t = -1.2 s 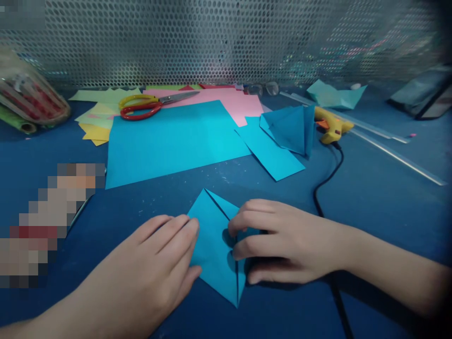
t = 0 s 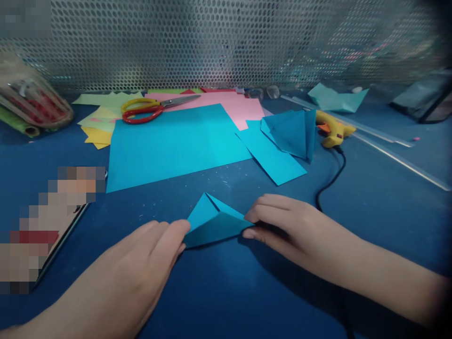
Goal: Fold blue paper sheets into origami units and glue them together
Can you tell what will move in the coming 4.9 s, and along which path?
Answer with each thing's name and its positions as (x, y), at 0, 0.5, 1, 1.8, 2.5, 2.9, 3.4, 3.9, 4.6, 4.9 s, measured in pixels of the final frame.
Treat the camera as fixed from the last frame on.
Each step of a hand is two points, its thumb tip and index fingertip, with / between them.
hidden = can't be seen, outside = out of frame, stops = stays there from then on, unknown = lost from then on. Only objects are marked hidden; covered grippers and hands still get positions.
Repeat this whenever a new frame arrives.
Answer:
small blue origami paper: (212, 222) (211, 219) (211, 220) (213, 222) (212, 216) (211, 220) (212, 222) (216, 221) (225, 254) (245, 262)
left hand: (166, 249)/(189, 233) (157, 241)/(201, 224) (161, 242)/(199, 225) (165, 243)/(206, 226) (185, 276)/(208, 246) (181, 288)/(194, 261) unknown
right hand: (245, 227)/(250, 235) (250, 217)/(217, 202) (251, 213)/(216, 203) (240, 210)/(206, 193) (239, 242)/(208, 229) (284, 258)/(248, 225) (301, 258)/(261, 226) (256, 217)/(252, 219) (258, 214)/(253, 225) (235, 235)/(234, 218)

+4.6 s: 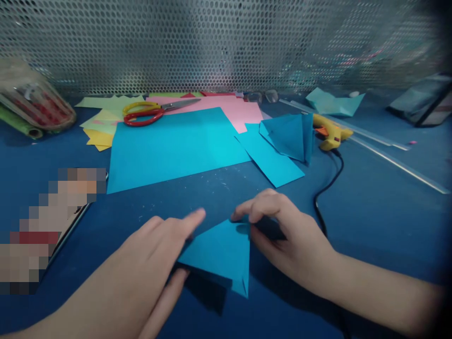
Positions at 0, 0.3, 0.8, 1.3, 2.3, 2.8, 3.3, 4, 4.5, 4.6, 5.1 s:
small blue origami paper: (222, 254) (242, 262) (265, 286) (210, 247) (209, 246) (210, 244) (209, 242) (208, 241) stops
left hand: (177, 257)/(205, 215) (193, 281)/(229, 283) (202, 271)/(206, 287) (185, 247)/(193, 228) (191, 236)/(191, 239) (182, 237)/(204, 241) (184, 259)/(203, 254) (184, 262)/(203, 257) (181, 272)/(200, 264) (180, 272)/(200, 260) (184, 261)/(200, 244)
right hand: (255, 216)/(250, 226) (232, 236)/(232, 219) (229, 261)/(222, 222) (223, 240)/(218, 208) (226, 227)/(215, 228) (230, 238)/(218, 239) (226, 249)/(226, 255) (227, 251)/(227, 259) (229, 250)/(225, 255) (227, 251)/(226, 256) (234, 257)/(209, 242)

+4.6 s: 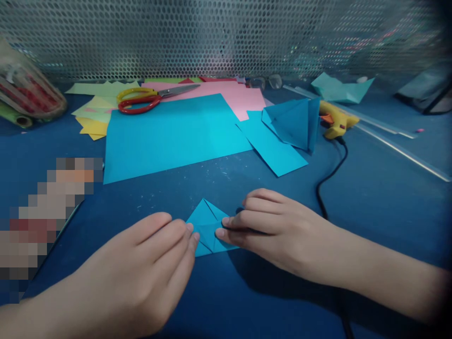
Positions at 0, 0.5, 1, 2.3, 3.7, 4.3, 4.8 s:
small blue origami paper: (208, 231) (206, 228) (207, 233) (211, 211) (198, 201) stops
yellow hot glue gun: (338, 120) (338, 120) (338, 120) (376, 104) (262, 217) (257, 221) (257, 219)
left hand: (180, 260)/(200, 248) (184, 249)/(200, 232) (182, 246)/(196, 232) (187, 236)/(188, 227) (183, 227)/(181, 217) stops
right hand: (228, 239)/(227, 244) (236, 245)/(209, 230) (239, 240)/(206, 229) (363, 97)/(366, 91) (253, 218)/(256, 214) (251, 220)/(253, 218) (254, 210)/(258, 214)

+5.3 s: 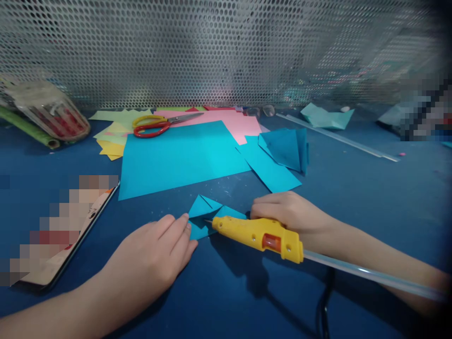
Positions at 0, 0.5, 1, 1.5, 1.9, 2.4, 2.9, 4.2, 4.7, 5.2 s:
yellow hot glue gun: (260, 235) (263, 238) (272, 239) (275, 234) (276, 224) (265, 233) (260, 235) (270, 245) (257, 236) (256, 241)
right hand: (256, 224)/(260, 231) (257, 225)/(263, 233) (263, 227)/(270, 234) (264, 227)/(273, 230) (265, 216)/(273, 218) (259, 221)/(265, 227) (257, 220)/(261, 229) (257, 220)/(269, 229) (253, 220)/(260, 231) (256, 228)/(263, 232)

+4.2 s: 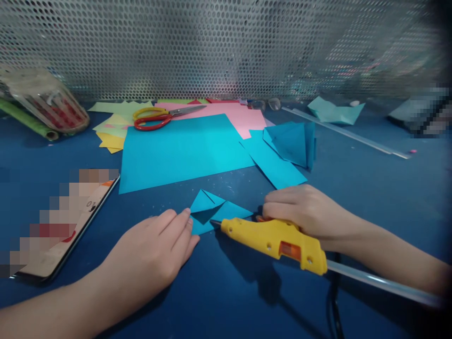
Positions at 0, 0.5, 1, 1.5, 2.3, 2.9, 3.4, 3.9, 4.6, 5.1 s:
yellow hot glue gun: (275, 241) (262, 232) (260, 237) (272, 235) (269, 236) (282, 210) (340, 132) (338, 139) (335, 148) (335, 148)
right hand: (261, 215)/(273, 225) (257, 216)/(263, 226) (259, 223)/(267, 228) (264, 221)/(272, 227) (259, 216)/(265, 226) (274, 213)/(284, 211) (312, 143)/(304, 156) unknown

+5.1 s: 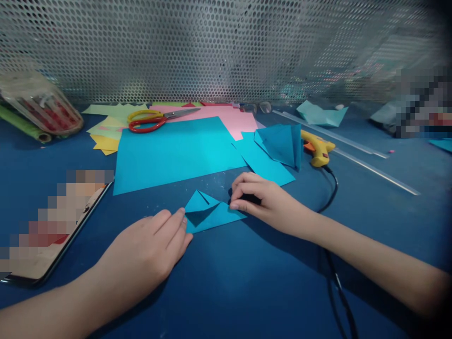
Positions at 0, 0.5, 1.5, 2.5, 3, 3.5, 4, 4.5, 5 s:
small blue origami paper: (208, 212) (208, 212) (210, 227) (214, 224) stops
left hand: (188, 235)/(187, 226) (188, 235)/(186, 226) (194, 241)/(193, 240) (195, 243)/(216, 237) (190, 246)/(215, 236) (199, 253)/(215, 237) (198, 255)/(215, 240) (196, 253)/(214, 240) (192, 267)/(209, 244)
right hand: (228, 203)/(234, 211) (284, 163)/(285, 178) (228, 225)/(214, 219) (241, 229)/(220, 230) (239, 231)/(219, 228) (232, 233)/(220, 231) (234, 236)/(217, 234) (229, 237)/(216, 235) (235, 235)/(213, 234)

